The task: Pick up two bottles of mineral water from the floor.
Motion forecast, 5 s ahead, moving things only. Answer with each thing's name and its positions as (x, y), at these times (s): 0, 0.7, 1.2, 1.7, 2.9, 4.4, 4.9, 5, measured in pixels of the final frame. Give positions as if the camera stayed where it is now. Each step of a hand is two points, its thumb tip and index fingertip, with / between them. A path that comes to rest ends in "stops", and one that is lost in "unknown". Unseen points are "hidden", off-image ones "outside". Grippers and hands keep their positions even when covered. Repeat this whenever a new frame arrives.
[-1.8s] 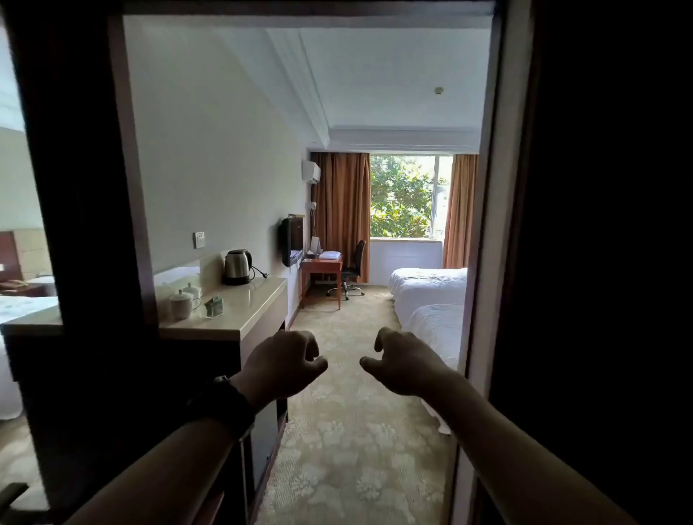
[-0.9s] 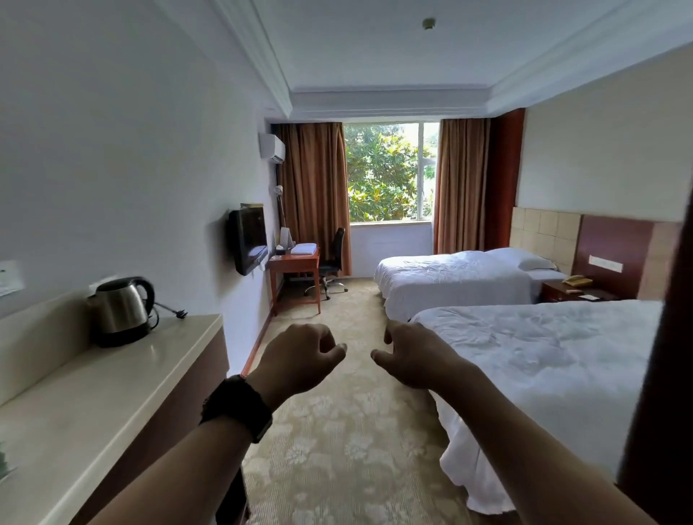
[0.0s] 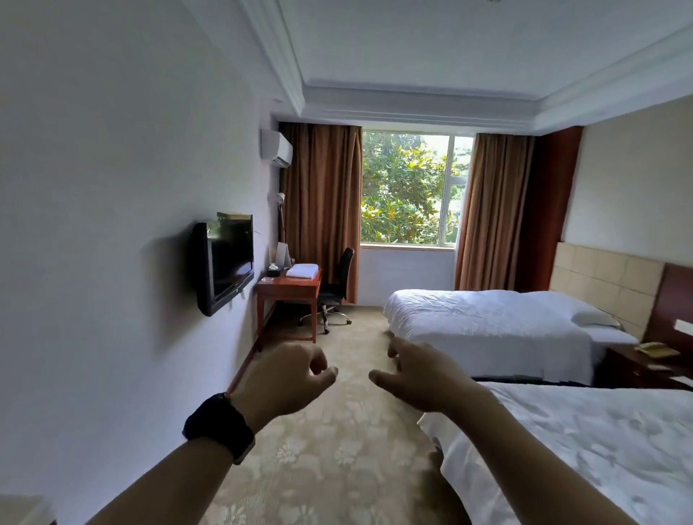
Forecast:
left hand: (340, 369)/(328, 374) (358, 278)/(353, 280) (351, 256)/(348, 255) (336, 241)/(333, 241) (267, 264)/(262, 265) (302, 397)/(310, 416) unknown
right hand: (366, 374)/(387, 356) (367, 277)/(375, 274) (357, 256)/(363, 254) (342, 239)/(345, 238) (260, 256)/(247, 255) (274, 392)/(244, 414) unknown

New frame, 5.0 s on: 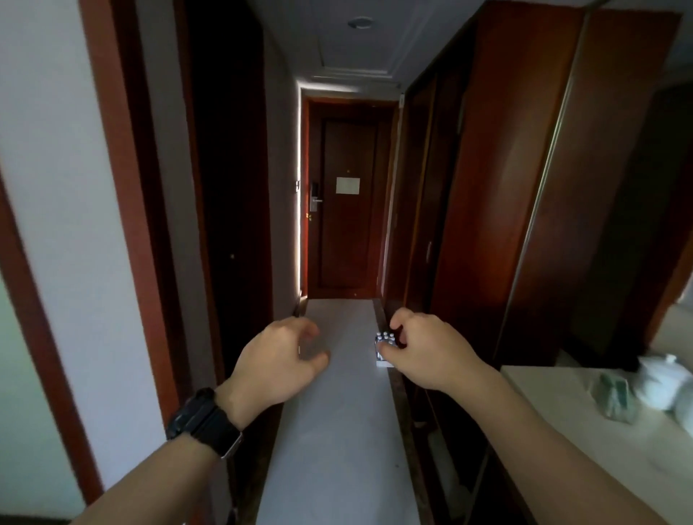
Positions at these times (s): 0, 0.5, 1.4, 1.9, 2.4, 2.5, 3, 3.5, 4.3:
clear water bottle with white cap: hidden hidden hidden (382, 345) (382, 345) (382, 345) (382, 345) (381, 348) (385, 300)
clear water bottle with white cap: hidden hidden hidden (382, 351) (382, 351) (382, 351) (382, 351) (380, 351) (393, 308)
left hand: (329, 352)/(321, 332) (358, 274)/(352, 268) (353, 225)/(351, 222) (369, 237)/(368, 235) (376, 258)/(376, 258) (377, 263)/(377, 263) (376, 301)/(379, 302) (379, 348)/(385, 346) (385, 301)/(388, 300)
right hand: (375, 338)/(389, 320) (376, 270)/(385, 268) (362, 224)/(367, 225) (375, 236)/(378, 237) (383, 256)/(386, 258) (384, 261)/(386, 262) (380, 308)/(384, 309) (376, 349)/(384, 349) (386, 305)/(393, 308)

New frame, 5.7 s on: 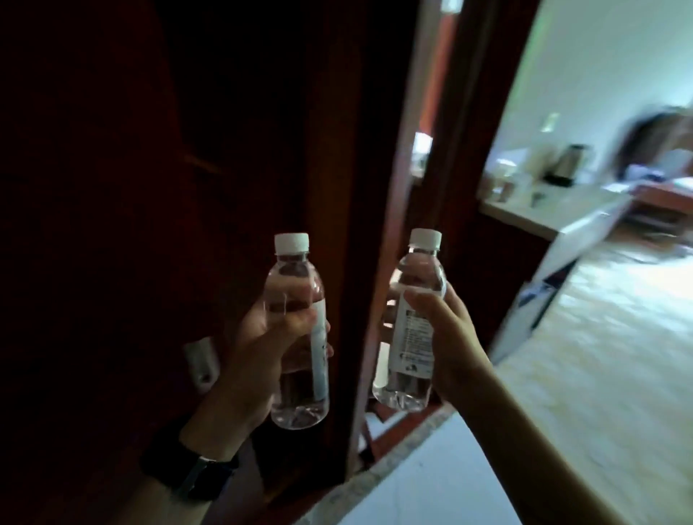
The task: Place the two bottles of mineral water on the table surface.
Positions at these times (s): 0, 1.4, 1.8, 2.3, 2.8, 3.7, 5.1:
clear water bottle with white cap: (297, 336) outside outside outside (631, 165) (576, 185) (531, 173)
clear water bottle with white cap: (413, 325) outside outside outside (646, 175) (582, 180) (535, 172)
left hand: (314, 319)/(316, 302) outside outside outside (643, 164)/(633, 161) (585, 186)/(573, 184) (538, 181)/(529, 177)
right hand: (401, 303)/(397, 278) outside outside outside (642, 168)/(647, 160) (583, 188)/(585, 172) (540, 183)/(540, 175)

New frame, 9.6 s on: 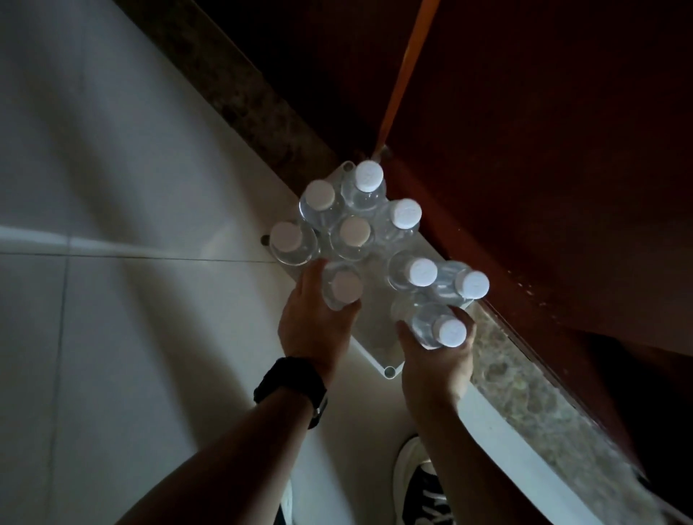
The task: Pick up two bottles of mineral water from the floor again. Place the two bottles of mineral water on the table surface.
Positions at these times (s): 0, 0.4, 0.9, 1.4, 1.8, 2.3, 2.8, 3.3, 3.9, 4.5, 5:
clear water bottle with white cap: (342, 286) (285, 277) hidden hidden hidden hidden hidden hidden hidden hidden hidden
clear water bottle with white cap: (436, 326) (633, 315) hidden hidden hidden hidden hidden hidden hidden hidden hidden
left hand: (364, 293)/(335, 259) (411, 319)/(288, 212) unknown
right hand: (399, 324)/(444, 307) (513, 367)/(611, 262) unknown

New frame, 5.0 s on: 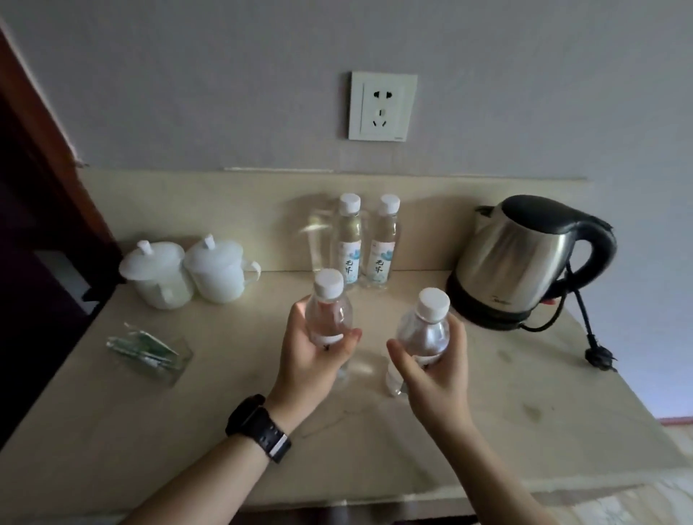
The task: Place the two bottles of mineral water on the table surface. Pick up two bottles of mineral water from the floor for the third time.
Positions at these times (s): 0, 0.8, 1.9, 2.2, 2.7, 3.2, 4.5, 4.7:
clear water bottle with white cap: (329, 323) (309, 255) (311, 243) (320, 247) hidden hidden hidden hidden
clear water bottle with white cap: (418, 343) (427, 254) (419, 240) (431, 252) hidden hidden hidden hidden
left hand: (356, 332)/(331, 306) (332, 290)/(303, 266) (340, 282)/(303, 259) (276, 346)/(257, 334) unknown
right hand: (388, 347)/(421, 313) (398, 287)/(420, 279) (392, 277)/(413, 259) (283, 328)/(300, 312) unknown

